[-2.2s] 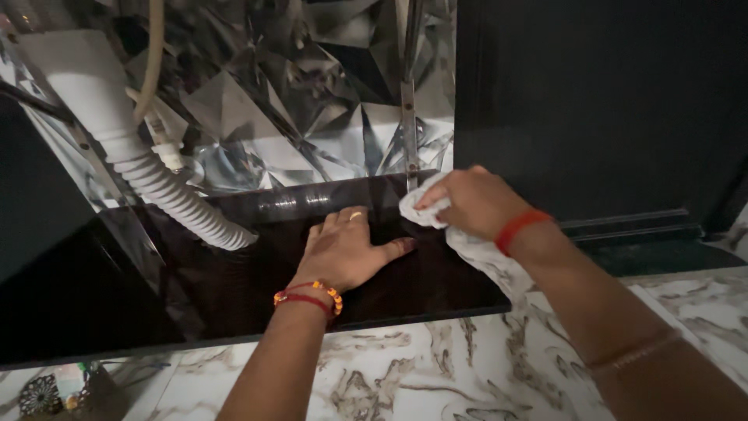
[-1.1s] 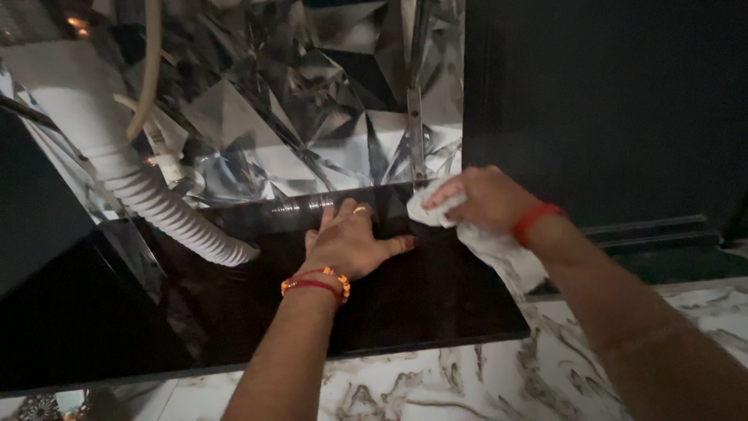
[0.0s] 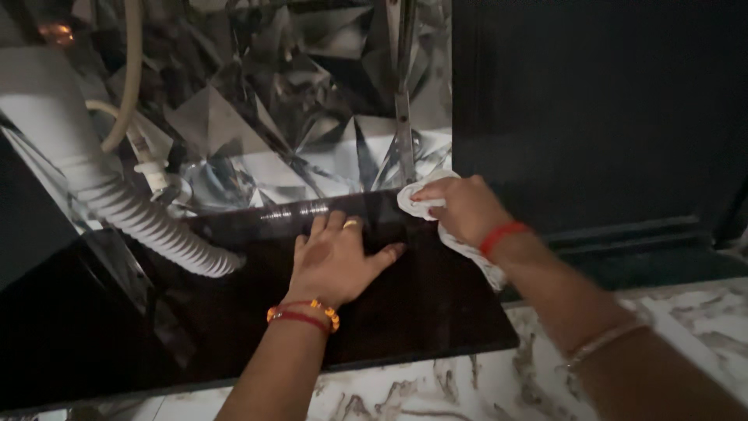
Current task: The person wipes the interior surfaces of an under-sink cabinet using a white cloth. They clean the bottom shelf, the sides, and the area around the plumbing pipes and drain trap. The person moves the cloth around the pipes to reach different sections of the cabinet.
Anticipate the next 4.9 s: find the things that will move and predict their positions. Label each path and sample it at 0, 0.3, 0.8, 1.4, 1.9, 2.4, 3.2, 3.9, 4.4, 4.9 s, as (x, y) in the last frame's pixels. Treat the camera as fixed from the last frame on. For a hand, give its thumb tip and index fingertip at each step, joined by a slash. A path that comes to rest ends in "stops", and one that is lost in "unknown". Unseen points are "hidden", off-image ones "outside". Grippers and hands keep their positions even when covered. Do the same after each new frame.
white cleaning cloth: (435, 210) (442, 216) (440, 217) (420, 183) (424, 176) (432, 169) (427, 175) stops
left hand: (399, 251)/(355, 228) (399, 249)/(355, 222) (399, 252)/(359, 226) (416, 223)/(376, 201) (416, 226)/(383, 203) (421, 223)/(382, 199) (419, 210)/(384, 191) (421, 222)/(386, 204) stops
right hand: (431, 213)/(416, 198) (440, 220)/(421, 209) (431, 214)/(413, 203) (428, 199)/(406, 192) (426, 189)/(410, 188) (430, 191)/(411, 183) (428, 205)/(409, 190) (432, 190)/(408, 187) (435, 193)/(413, 195) (430, 197)/(408, 190)

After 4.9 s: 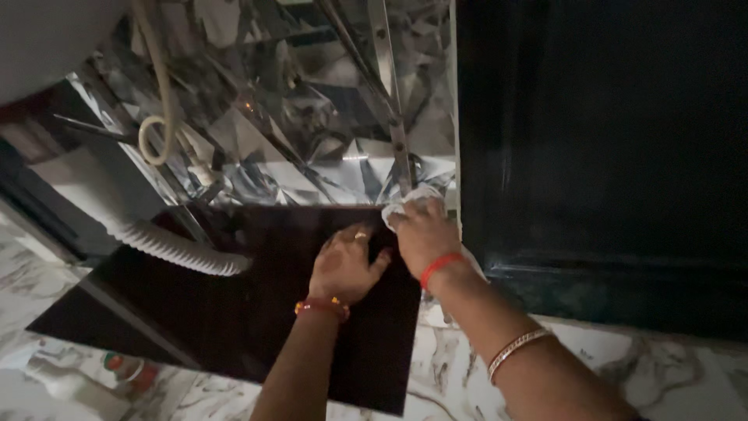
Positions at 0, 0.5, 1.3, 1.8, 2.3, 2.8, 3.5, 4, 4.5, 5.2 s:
white cleaning cloth: (410, 208) (424, 206) (420, 229) (413, 173) (427, 168) (410, 77) (402, 14) (400, 22) (404, 43) outside
left hand: (387, 254)/(367, 228) (397, 254)/(376, 230) (404, 237)/(375, 225) (389, 169)/(363, 156) (376, 58)/(368, 60) (378, 59)/(372, 56) (372, 71)/(367, 66) (374, 71)/(369, 71) (377, 70)/(366, 65) (366, 62)/(355, 61)
right hand: (406, 231)/(392, 219) (402, 236)/(400, 222) (418, 225)/(393, 203) (427, 192)/(399, 167) (421, 128)/(415, 87) (406, 82)/(379, 36) (390, 33)/outside (400, 48)/outside (396, 48)/(381, 1) outside

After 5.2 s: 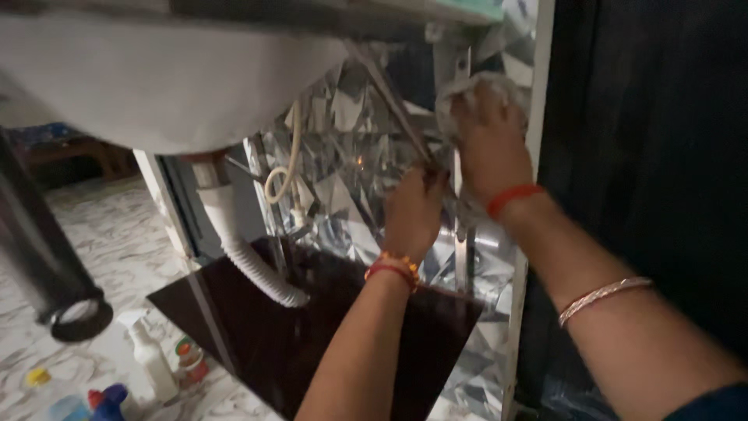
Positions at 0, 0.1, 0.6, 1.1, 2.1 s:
white cleaning cloth: (473, 117) (476, 124) (475, 180) (453, 124) (420, 94)
left hand: (442, 176)/(436, 173) (442, 174)/(439, 166) (433, 165)/(433, 156) (413, 124)/(422, 107) (387, 144)/(408, 127)
right hand: (458, 133)/(455, 98) (465, 147)/(455, 113) (483, 134)/(484, 120) (479, 65)/(483, 52) (409, 127)/(416, 86)

